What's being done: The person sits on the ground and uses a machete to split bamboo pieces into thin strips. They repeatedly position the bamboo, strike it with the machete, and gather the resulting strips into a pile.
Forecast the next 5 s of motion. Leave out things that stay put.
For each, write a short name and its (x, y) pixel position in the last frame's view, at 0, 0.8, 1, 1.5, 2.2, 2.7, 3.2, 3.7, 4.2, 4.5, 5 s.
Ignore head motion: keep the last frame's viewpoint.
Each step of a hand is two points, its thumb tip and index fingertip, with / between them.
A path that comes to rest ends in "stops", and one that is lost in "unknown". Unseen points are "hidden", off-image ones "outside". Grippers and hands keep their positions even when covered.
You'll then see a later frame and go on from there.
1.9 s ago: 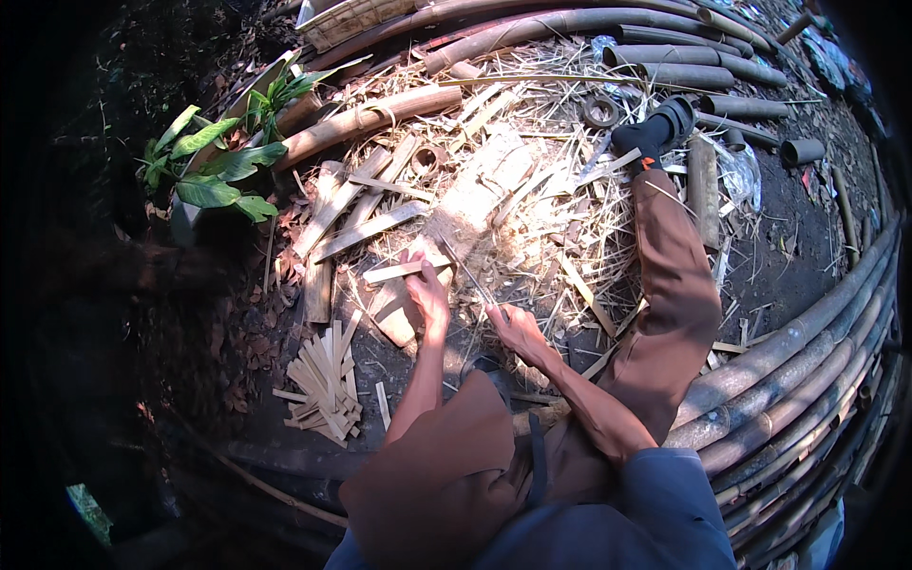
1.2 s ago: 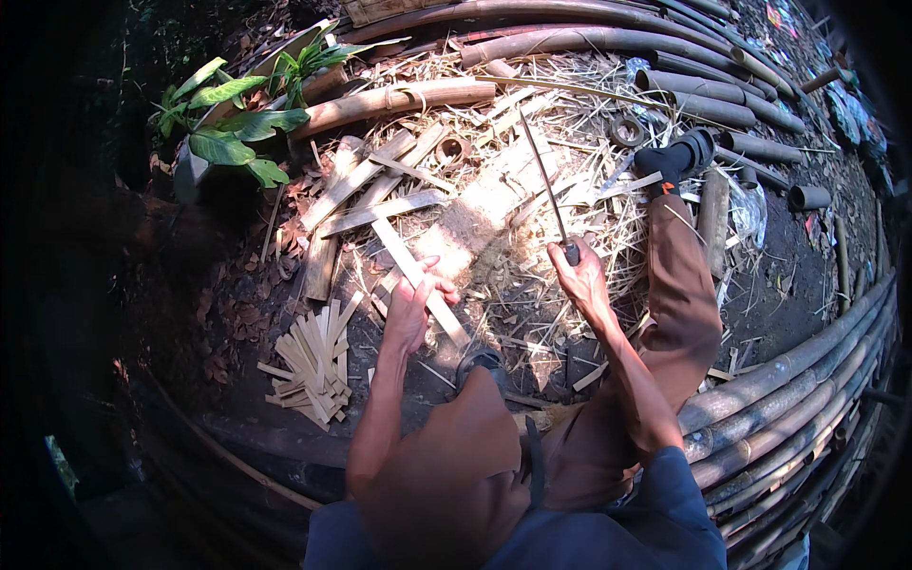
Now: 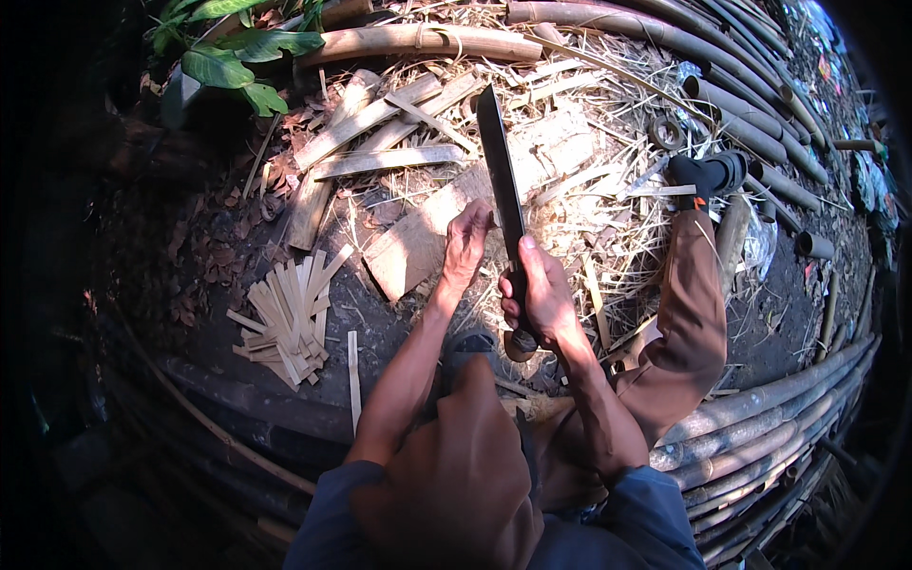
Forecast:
machete: (506, 207) (496, 192) (498, 191) (503, 174) (465, 180) (468, 225) (457, 228) (460, 218) (462, 229) (419, 224) (468, 241)
flat bamboo strip: (484, 221) (486, 215) (486, 216) (485, 208) (482, 205) (454, 225) (459, 230) (462, 224) (463, 230) (455, 240) (427, 215)
left hand: (483, 208)/(497, 212) (484, 203)/(494, 222) (486, 200)/(495, 216) (472, 217)/(454, 186) (399, 286)/(407, 282) (390, 243)/(413, 265) (409, 210)/(418, 234) (444, 207)/(448, 228) (447, 217)/(446, 227) (441, 235)/(437, 240) (378, 195)/(403, 191)
right hand: (527, 237)/(508, 258) (510, 243)/(503, 213) (508, 238)/(502, 206) (510, 225)/(512, 199) (486, 237)/(502, 202) (480, 252)/(495, 233) (457, 282)/(487, 249) (470, 259)/(470, 277) (479, 266)/(477, 282) (450, 281)/(459, 288) (479, 284)/(484, 284)

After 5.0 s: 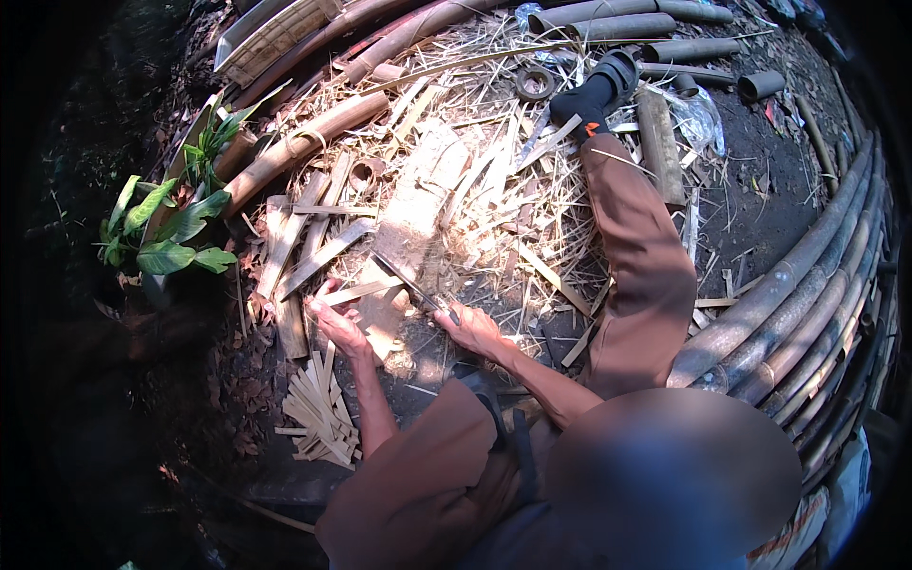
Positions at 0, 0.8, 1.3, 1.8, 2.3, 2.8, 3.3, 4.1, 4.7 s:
machete: (416, 288) (423, 302) (430, 297) (410, 300) (405, 314) (435, 294) (433, 286) (378, 327) (396, 307)
flat bamboo strip: (358, 291) (400, 231) (343, 293) (357, 299) (366, 301) (369, 293) (369, 283) (352, 308) (391, 286)
left hand: (310, 298)/(332, 282) (342, 262)/(345, 250) (289, 290)/(294, 282) (331, 308)/(340, 306) (337, 313)/(354, 313) (341, 305)/(355, 307) (379, 284)/(380, 277) (327, 327)/(343, 318) (371, 318)/(375, 322)
right hand: (441, 318)/(450, 315) (453, 282)/(455, 279) (462, 338)/(468, 299) (438, 341)/(445, 319) (429, 339)/(446, 341) (453, 330)/(466, 325) (465, 321)/(472, 321) (421, 355)/(434, 345) (437, 337)/(454, 326)

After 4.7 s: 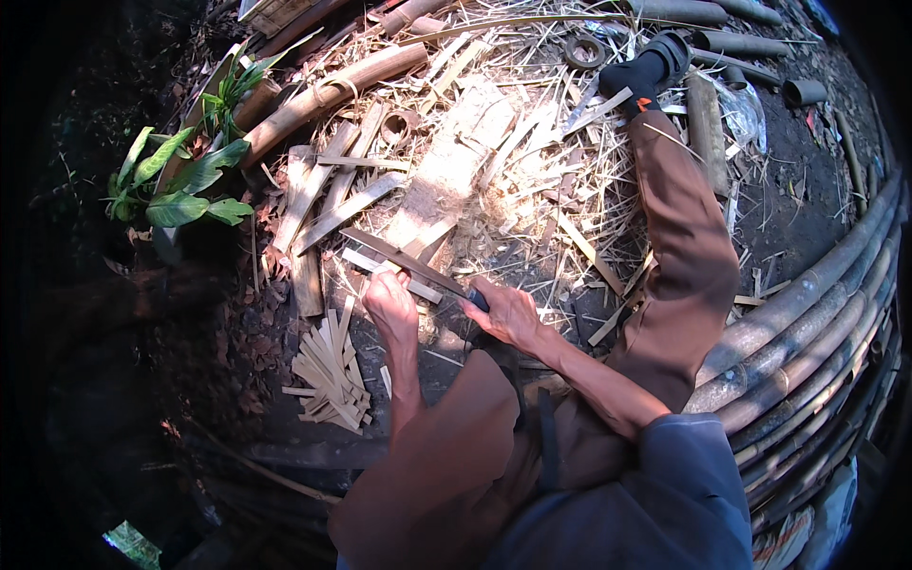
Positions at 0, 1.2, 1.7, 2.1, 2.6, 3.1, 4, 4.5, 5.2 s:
machete: (420, 269) (458, 247) (458, 253) (473, 254) (473, 250) (478, 246) (425, 293) (461, 275) (448, 216)
flat bamboo strip: (415, 247) (399, 246) (403, 245) (404, 244) (299, 349) (331, 343) hidden hidden hidden
flat bamboo strip: (392, 276) (392, 276) (392, 276) (392, 276) (392, 276) (392, 276) (334, 314) (371, 332) (341, 247)
left hand: (391, 280)/(395, 284) (374, 254)/(388, 257) (383, 265)/(393, 262) (382, 267)/(400, 271) (305, 403)/(312, 380) (392, 254)/(372, 259) (347, 303)/(369, 298) (369, 282)/(382, 279) (380, 227)/(411, 228)
right hand: (462, 304)/(480, 293) (481, 277)/(495, 273) (481, 289)/(496, 281) (488, 290)/(500, 285) (496, 278)/(507, 282) (504, 277)/(519, 281) (457, 325)/(472, 317) (481, 300)/(494, 298) (467, 264)/(469, 224)

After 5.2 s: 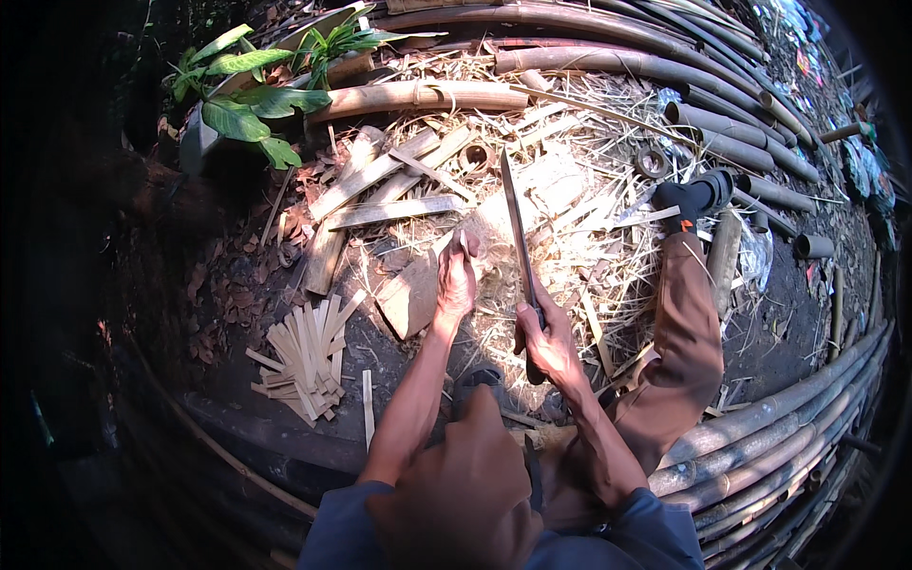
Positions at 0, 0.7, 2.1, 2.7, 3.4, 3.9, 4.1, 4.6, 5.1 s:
machete: (523, 256) (508, 250) (512, 230) (503, 225) (510, 239) (511, 256) (506, 265) (492, 272) (446, 255)
flat bamboo strip: (463, 242) (487, 260) (501, 253) (496, 250) (525, 257) (501, 279) (506, 287) (511, 299) (453, 268)
left hand: (452, 240)/(472, 252) (488, 249)/(494, 264) (495, 241)/(509, 257) (431, 259)/(450, 255) (518, 256)/(509, 270) (527, 293)/(520, 295) (525, 314)/(520, 311) (502, 321)/(505, 308) (418, 276)/(422, 286)
right hand: (522, 304)/(530, 270) (523, 273)/(509, 297) (522, 284)/(516, 260) (509, 286)/(507, 264) (520, 294)/(528, 264) (515, 315)/(520, 312) (508, 321)/(514, 325) (494, 317)/(502, 311) (455, 300)/(474, 284)

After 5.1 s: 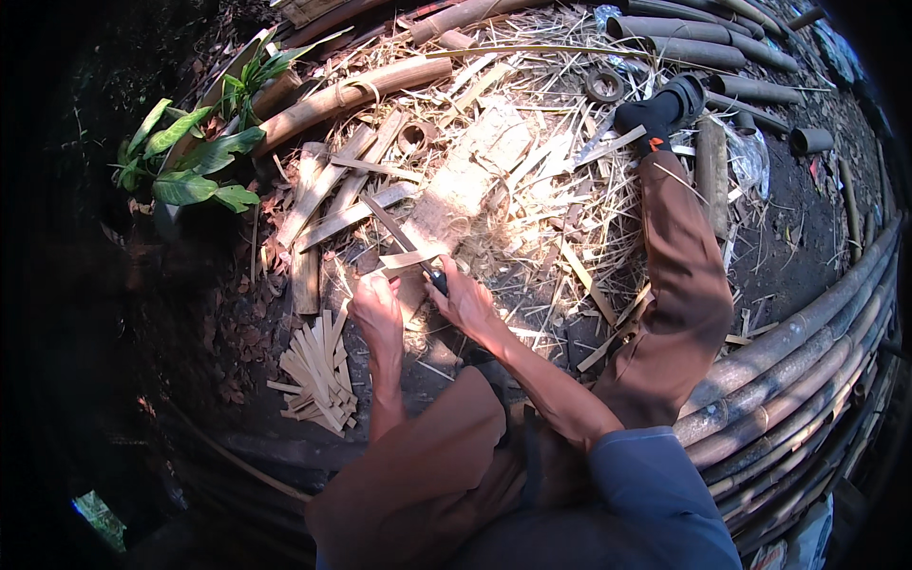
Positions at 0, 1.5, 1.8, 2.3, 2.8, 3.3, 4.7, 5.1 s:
machete: (408, 247) (419, 239) (427, 242) (458, 263) (399, 294) (400, 296) (465, 270) (469, 275)
flat bamboo strip: (408, 261) (395, 262) (398, 269) (395, 263) (392, 266) (386, 270) (381, 270) (414, 294)
thin bamboo offcut: hidden (421, 242) (447, 234) (524, 208) stops
left hand: (378, 279)/(387, 286) (382, 264)/(391, 251) (389, 276)/(396, 261) (356, 264)/(335, 248) (354, 264)/(362, 261) (353, 270)/(364, 267) (336, 265)/(350, 255) (349, 269)/(385, 249)
right hand: (428, 288)/(444, 267) (443, 276)/(459, 282) (449, 276)/(461, 284) (478, 299)/(492, 309) (439, 327)/(454, 328) (445, 320)/(461, 324) (487, 265)/(489, 268) (509, 246)/(502, 255)

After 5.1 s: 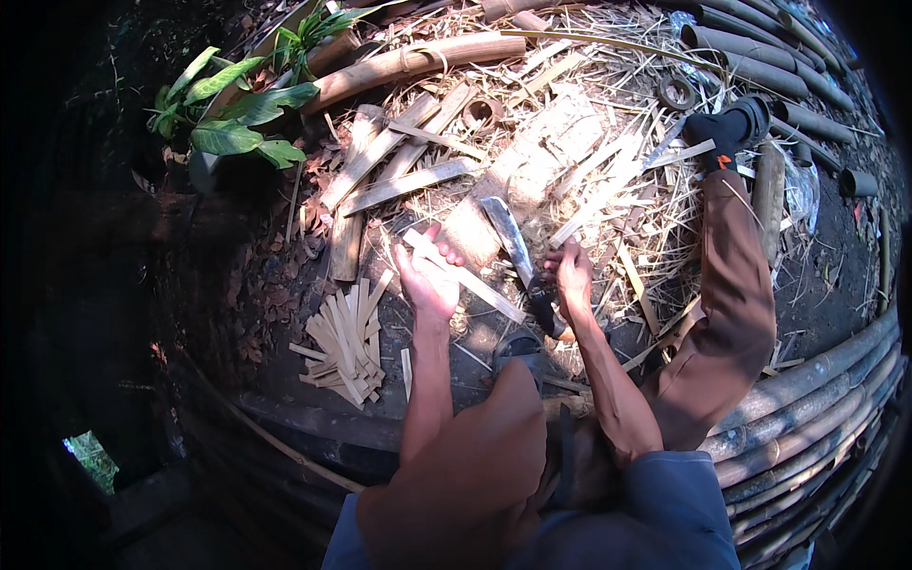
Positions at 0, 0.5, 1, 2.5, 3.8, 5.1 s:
machete: (520, 264) (519, 260) (517, 258) (636, 194) (466, 272) (492, 275)
flat bamboo strip: (463, 276) (454, 265) (452, 260) (581, 240) (441, 240) (445, 247)
left hand: (397, 242)/(437, 226) (467, 292)/(472, 286) (458, 306)/(462, 290) (539, 277)/(540, 282) (414, 239)/(429, 231) (430, 246)/(444, 244)
right hand: (565, 239)/(556, 247) (516, 300)/(523, 286) (533, 310)/(549, 292) (614, 224)/(606, 233) (503, 306)/(519, 305) (521, 303)/(537, 312)

